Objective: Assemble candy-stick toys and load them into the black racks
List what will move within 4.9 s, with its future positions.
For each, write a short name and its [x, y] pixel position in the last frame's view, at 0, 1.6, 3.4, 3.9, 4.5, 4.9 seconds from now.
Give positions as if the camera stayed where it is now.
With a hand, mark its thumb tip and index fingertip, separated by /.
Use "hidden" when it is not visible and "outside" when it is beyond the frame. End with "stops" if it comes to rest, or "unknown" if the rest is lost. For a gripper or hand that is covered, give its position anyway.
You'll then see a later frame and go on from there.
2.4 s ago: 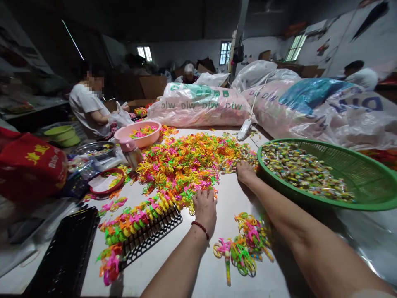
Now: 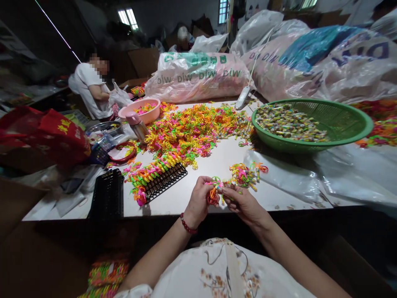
handful of candy sticks: [231, 190] [253, 181] [230, 209] [233, 206] [241, 188] [238, 193]
pink and green toy bicycle: hidden hidden hidden hidden [213, 170] [223, 184]
left hand: [215, 185]/[211, 182] [204, 166]/[199, 165] [175, 108]/[175, 110] [198, 146]/[197, 148] [213, 169]/[209, 169] [219, 184]/[219, 183]
right hand: [222, 188]/[225, 195] [255, 188]/[247, 180] [218, 205]/[216, 210] [222, 203]/[220, 207] [230, 184]/[226, 186] [228, 191]/[225, 193]

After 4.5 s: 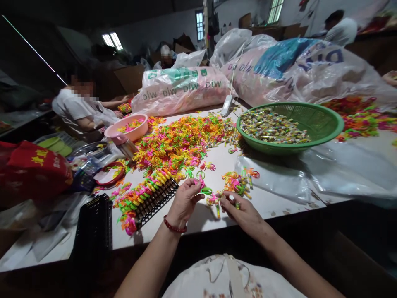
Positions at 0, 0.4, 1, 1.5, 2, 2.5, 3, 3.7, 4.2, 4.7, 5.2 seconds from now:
handful of candy sticks: [233, 201] [231, 207] [232, 208] [231, 211] [234, 208] [234, 208] [227, 215] [228, 204] [221, 199] [220, 203] [220, 204]
pink and green toy bicycle: [203, 185] [215, 199] [210, 201] [212, 208] [212, 209] [214, 211] [215, 205] hidden hidden hidden hidden
green toy bicycle: hidden hidden hidden hidden hidden hidden hidden [195, 174] [205, 191] [211, 201] [211, 203]
left hand: [202, 184]/[199, 185] [210, 200]/[211, 199] [209, 195]/[206, 196] [208, 193]/[208, 196] [209, 195]/[209, 198] [214, 198]/[214, 202] [210, 196]/[211, 197] [196, 175]/[195, 177] [204, 184]/[202, 187] [210, 189]/[210, 194] [210, 190]/[210, 195]
right hand: [221, 199]/[218, 200] [220, 206]/[218, 208] [221, 206]/[218, 206] [217, 209]/[215, 208] [220, 206]/[221, 214] [220, 209]/[228, 220] [216, 213]/[222, 225] [221, 201]/[220, 205] [215, 197]/[215, 201] [216, 198]/[216, 207] [217, 200]/[216, 207]

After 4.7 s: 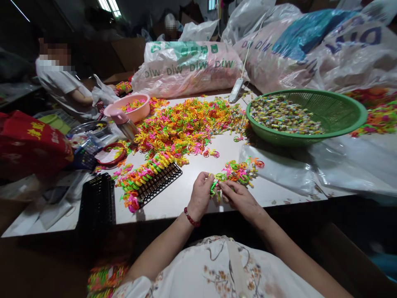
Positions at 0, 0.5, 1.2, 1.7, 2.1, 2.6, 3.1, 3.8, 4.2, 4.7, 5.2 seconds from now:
green toy bicycle: [215, 186] [215, 188] [217, 187] [230, 178] hidden hidden hidden hidden hidden hidden hidden
pink toy bicycle with red wheel: [212, 153] [212, 153] [212, 153] [212, 153] [214, 153] [206, 172] [200, 177] [209, 190] [208, 188] [210, 191] [209, 192]
left hand: [215, 175]/[214, 179] [215, 175]/[214, 181] [215, 175]/[214, 182] [212, 163]/[215, 166] [212, 154]/[212, 153] [199, 172]/[201, 172] [206, 182]/[199, 175] [202, 176]/[209, 187] [203, 180]/[206, 187] stops
right hand: [220, 183]/[219, 193] [221, 185]/[219, 193] [221, 190]/[220, 198] [233, 180]/[230, 181] [244, 177]/[240, 180] [227, 184]/[224, 192] [216, 184]/[216, 181] [213, 191]/[210, 190] [214, 187]/[213, 184] [216, 186]/[215, 188] [213, 192]/[210, 193]

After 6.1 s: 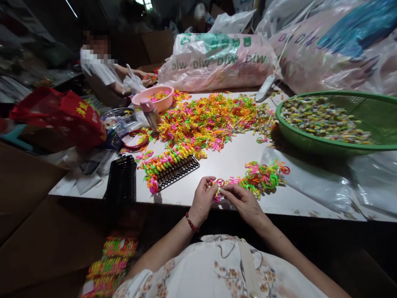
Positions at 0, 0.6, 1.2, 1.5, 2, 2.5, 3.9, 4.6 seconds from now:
black rack with toys: [172, 168] [172, 168] [170, 165] [181, 165] [185, 164] [184, 165] [191, 167] [191, 167]
pink toy bicycle with red wheel: [218, 190] [198, 195] [202, 186] [207, 187] [209, 186] hidden hidden hidden
pink toy bicycle with candy stick: [233, 181] [233, 181] [233, 181] [233, 181] [233, 181] [233, 181] [233, 181] [204, 182]
left hand: [218, 185]/[216, 180] [192, 191]/[187, 185] [156, 185]/[144, 179] [168, 187]/[166, 182] [178, 197]/[169, 174] [175, 192]/[175, 177] [185, 189]/[185, 174] [179, 191]/[182, 177]
right hand: [222, 191]/[219, 191] [205, 197]/[200, 195] [195, 194]/[197, 192] [200, 195]/[200, 194] [203, 193]/[207, 196] unknown

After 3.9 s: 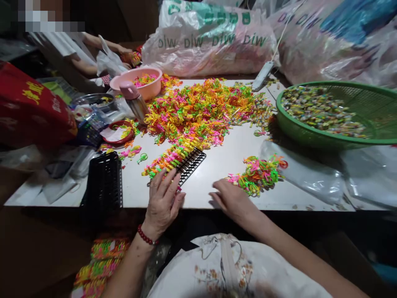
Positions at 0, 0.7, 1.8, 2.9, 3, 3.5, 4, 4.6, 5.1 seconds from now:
pink toy bicycle with candy stick: [232, 179] [201, 182] [179, 184] hidden hidden hidden hidden hidden hidden
green and pink candy-stick toy: hidden hidden hidden [262, 168] [258, 168] [191, 181] [188, 189] hidden hidden
green candy-stick toy: hidden hidden hidden hidden hidden hidden hidden [278, 167] [271, 162]
left hand: [181, 192]/[180, 176] [174, 196]/[177, 180] [180, 189]/[179, 175] [188, 193]/[194, 180] [186, 195]/[194, 181] [179, 193]/[179, 174] [184, 193]/[188, 175] [188, 194]/[194, 179] [187, 193]/[193, 180]
right hand: [211, 194]/[210, 190] [196, 190]/[196, 188] [174, 188]/[175, 189] [262, 174]/[260, 176] [261, 173]/[257, 172] [186, 187]/[187, 187] [183, 193]/[182, 191] [278, 172]/[272, 166] [275, 167]/[269, 163]

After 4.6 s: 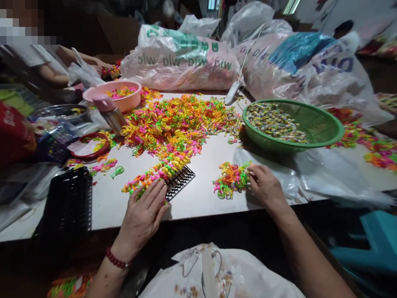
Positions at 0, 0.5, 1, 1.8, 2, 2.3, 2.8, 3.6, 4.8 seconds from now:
green candy-stick toy: [246, 170] [240, 166] [174, 186] [165, 194] [168, 194] [167, 199] [167, 199] [167, 199] hidden
orange candy-stick toy: hidden hidden hidden hidden hidden hidden [248, 169] [188, 178] [145, 200]
left hand: [165, 204]/[171, 188] [164, 203]/[169, 189] [163, 203]/[164, 184] [162, 203]/[162, 182] [165, 203]/[169, 185] [166, 203]/[170, 187] [166, 204]/[173, 192] [165, 206]/[169, 188] [144, 213]/[130, 195]
right hand: [246, 174]/[242, 169] [243, 170]/[238, 167] [177, 191]/[175, 193] [168, 197]/[165, 199] [169, 198]/[163, 197] [177, 196]/[171, 190] [246, 169]/[247, 173] [188, 186]/[189, 186] [157, 206]/[155, 207]

